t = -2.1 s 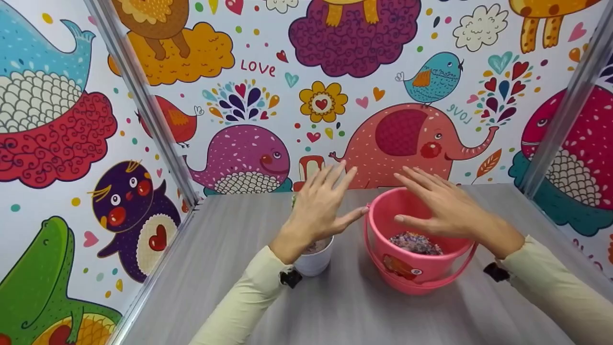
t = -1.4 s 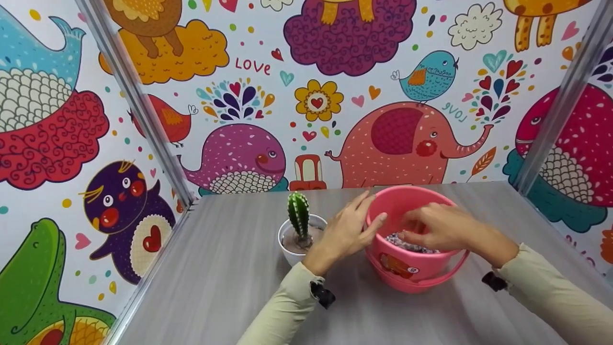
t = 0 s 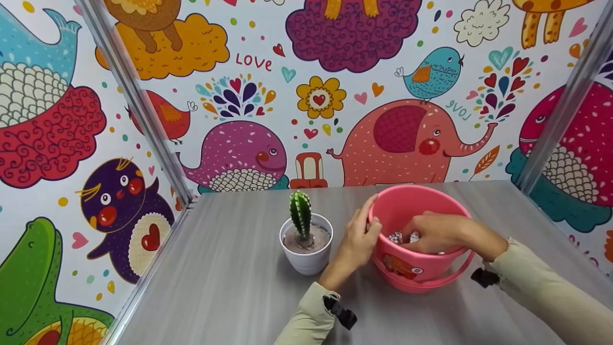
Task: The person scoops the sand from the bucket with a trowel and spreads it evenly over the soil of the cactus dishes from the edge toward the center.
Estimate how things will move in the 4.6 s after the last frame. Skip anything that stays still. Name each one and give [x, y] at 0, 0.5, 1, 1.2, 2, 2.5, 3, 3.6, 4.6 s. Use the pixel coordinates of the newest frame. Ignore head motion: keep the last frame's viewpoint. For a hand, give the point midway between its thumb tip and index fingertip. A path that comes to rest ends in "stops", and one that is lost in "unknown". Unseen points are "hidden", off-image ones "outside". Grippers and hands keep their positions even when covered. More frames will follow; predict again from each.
light blue plastic trowel: hidden [427, 238] [422, 237] [422, 237] [416, 238] [412, 236] [411, 234] [411, 225] [415, 220]
right hand: [401, 258] [430, 249] [423, 240] [422, 240] [417, 244] [418, 243] [417, 240] [423, 231] [430, 228]

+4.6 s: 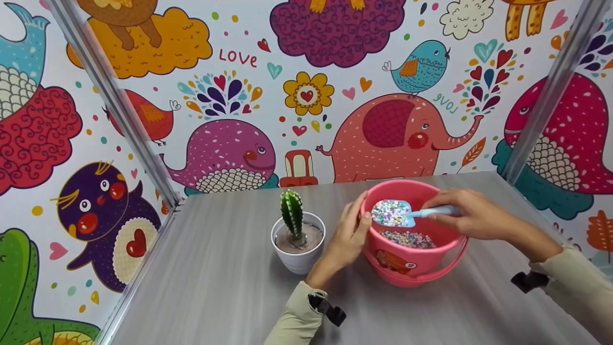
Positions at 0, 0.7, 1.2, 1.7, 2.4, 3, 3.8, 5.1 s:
light blue plastic trowel: [407, 215] [397, 211] [380, 208] [363, 211] [349, 214] [345, 212] [342, 215] [340, 216]
left hand: [369, 207] [363, 206] [319, 205] [286, 205] [295, 232] [296, 235] stops
right hand: [423, 222] [414, 219] [397, 216] [382, 219] [364, 221] [360, 216] [357, 220] [354, 221]

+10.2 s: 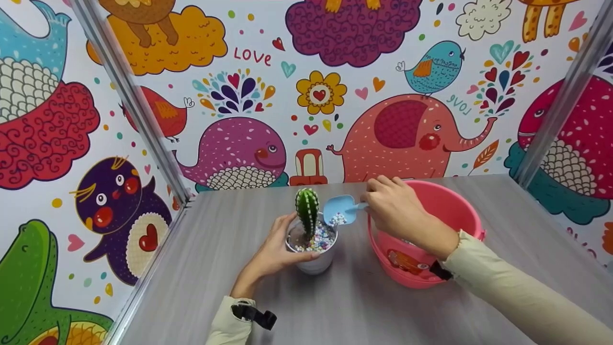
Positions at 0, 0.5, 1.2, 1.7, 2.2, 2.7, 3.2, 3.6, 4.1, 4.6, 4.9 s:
light blue plastic trowel: [351, 209] [350, 208] [347, 206] [346, 205] [345, 204] [345, 204] [349, 202] [355, 200] [371, 196] [390, 197] [408, 197]
left hand: [306, 236] [308, 235] [309, 236] [309, 236] [309, 236] [309, 236] [309, 236] [309, 236] [304, 221] [305, 209] [329, 215]
right hand: [364, 212] [363, 211] [361, 209] [360, 206] [360, 205] [358, 206] [363, 204] [371, 206] [388, 211] [410, 210] [428, 210]

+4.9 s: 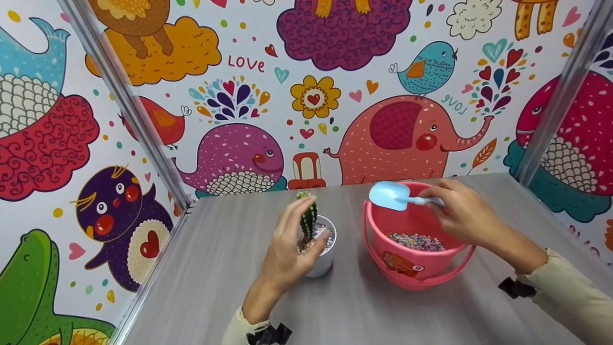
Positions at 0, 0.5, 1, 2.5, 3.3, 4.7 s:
light blue plastic trowel: [402, 198] [409, 198] [418, 214] [410, 229] [408, 235] [411, 224]
left hand: [322, 219] [359, 228] [378, 223] stops
right hand: [422, 211] [430, 210] [430, 221] [417, 231] [418, 240] [427, 229]

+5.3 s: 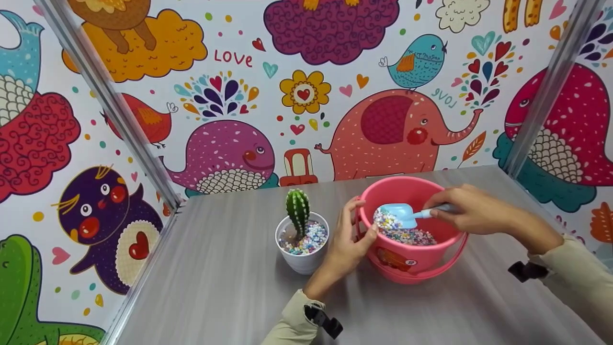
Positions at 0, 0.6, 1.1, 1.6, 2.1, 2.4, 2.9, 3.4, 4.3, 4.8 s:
light blue plastic trowel: [408, 216] [407, 216] [403, 213] [399, 210] [394, 208] [385, 208] [365, 206] [350, 206] [342, 205] [340, 209]
left hand: [371, 218] [371, 217] [374, 212] [337, 208] [286, 201] [282, 208] [289, 218] [299, 233] [296, 237] [298, 240]
right hand: [426, 222] [424, 223] [420, 220] [417, 218] [412, 215] [404, 216] [385, 213] [368, 214] [357, 212] [354, 215]

